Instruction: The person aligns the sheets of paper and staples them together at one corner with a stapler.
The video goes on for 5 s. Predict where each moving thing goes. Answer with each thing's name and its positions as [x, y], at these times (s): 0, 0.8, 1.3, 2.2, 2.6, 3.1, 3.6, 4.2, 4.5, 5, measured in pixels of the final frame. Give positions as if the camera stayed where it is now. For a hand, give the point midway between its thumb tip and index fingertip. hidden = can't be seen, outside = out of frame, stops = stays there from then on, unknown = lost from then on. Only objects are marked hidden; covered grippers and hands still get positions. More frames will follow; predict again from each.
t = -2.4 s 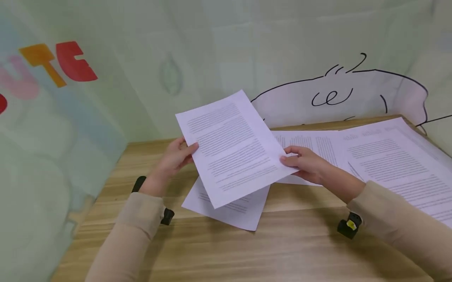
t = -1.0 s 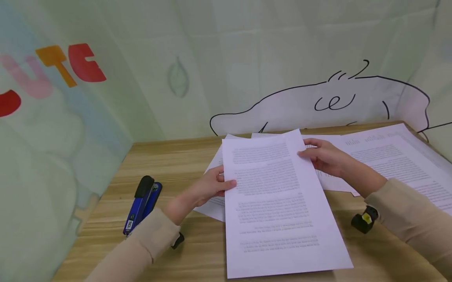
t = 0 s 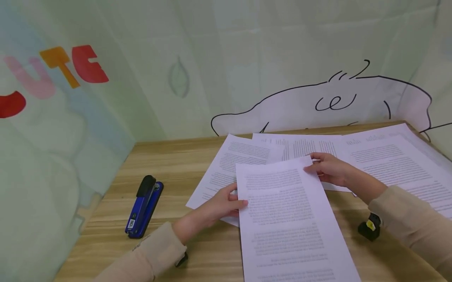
printed sheet of paper: [287, 221] [284, 227] [284, 230] [280, 226] stops
printed sheet of paper: [233, 174] [233, 174] [233, 174] [233, 174] [233, 174] [238, 171] [236, 169] [236, 154] [237, 147] [240, 125]
left hand: [240, 194] [231, 180] [219, 175] [200, 165] [205, 164] [204, 167] [204, 164] [200, 150] [199, 141] [196, 123]
right hand: [292, 165] [288, 175] [292, 173] [283, 148] [278, 146] [273, 148] [266, 152] [270, 146] [270, 142] [272, 123]

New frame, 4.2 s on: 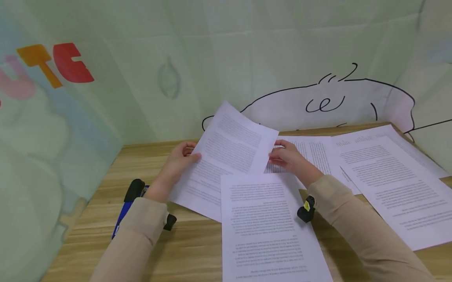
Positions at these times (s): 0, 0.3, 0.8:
printed sheet of paper: [226, 159] [226, 153] [227, 133]
left hand: [191, 152] [189, 144] [186, 125]
right hand: [262, 148] [261, 143] [263, 124]

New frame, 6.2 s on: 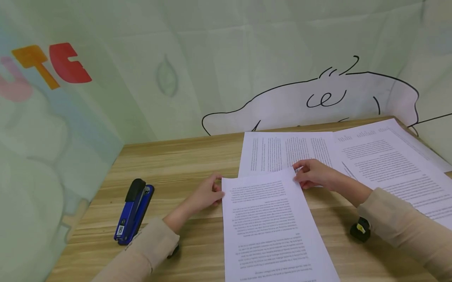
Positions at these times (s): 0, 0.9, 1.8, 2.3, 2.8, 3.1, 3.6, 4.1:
printed sheet of paper: [290, 156] [290, 156] [290, 156] [290, 156] [290, 156] [290, 155] [291, 152] [293, 140]
left hand: [216, 184] [219, 167] [225, 151] [231, 151] [231, 150] [230, 151] [232, 152] [232, 153]
right hand: [283, 174] [294, 159] [333, 141] [326, 142] stops

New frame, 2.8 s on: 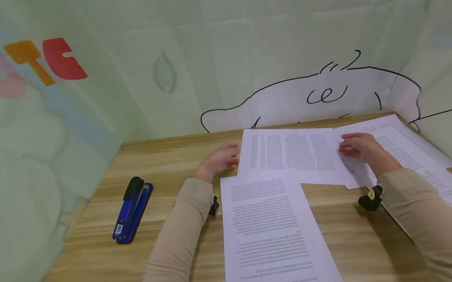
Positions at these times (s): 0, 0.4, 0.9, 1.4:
printed sheet of paper: [290, 153] [290, 152] [292, 149] [293, 137]

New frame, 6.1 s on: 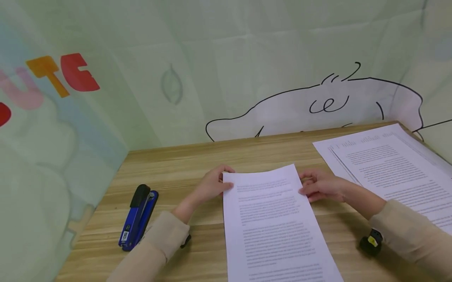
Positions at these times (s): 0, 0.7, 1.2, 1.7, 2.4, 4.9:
left hand: [226, 178] [221, 182] [218, 184] [218, 181] [263, 167] unknown
right hand: [287, 187] [288, 188] [290, 188] [298, 183] [362, 160] unknown

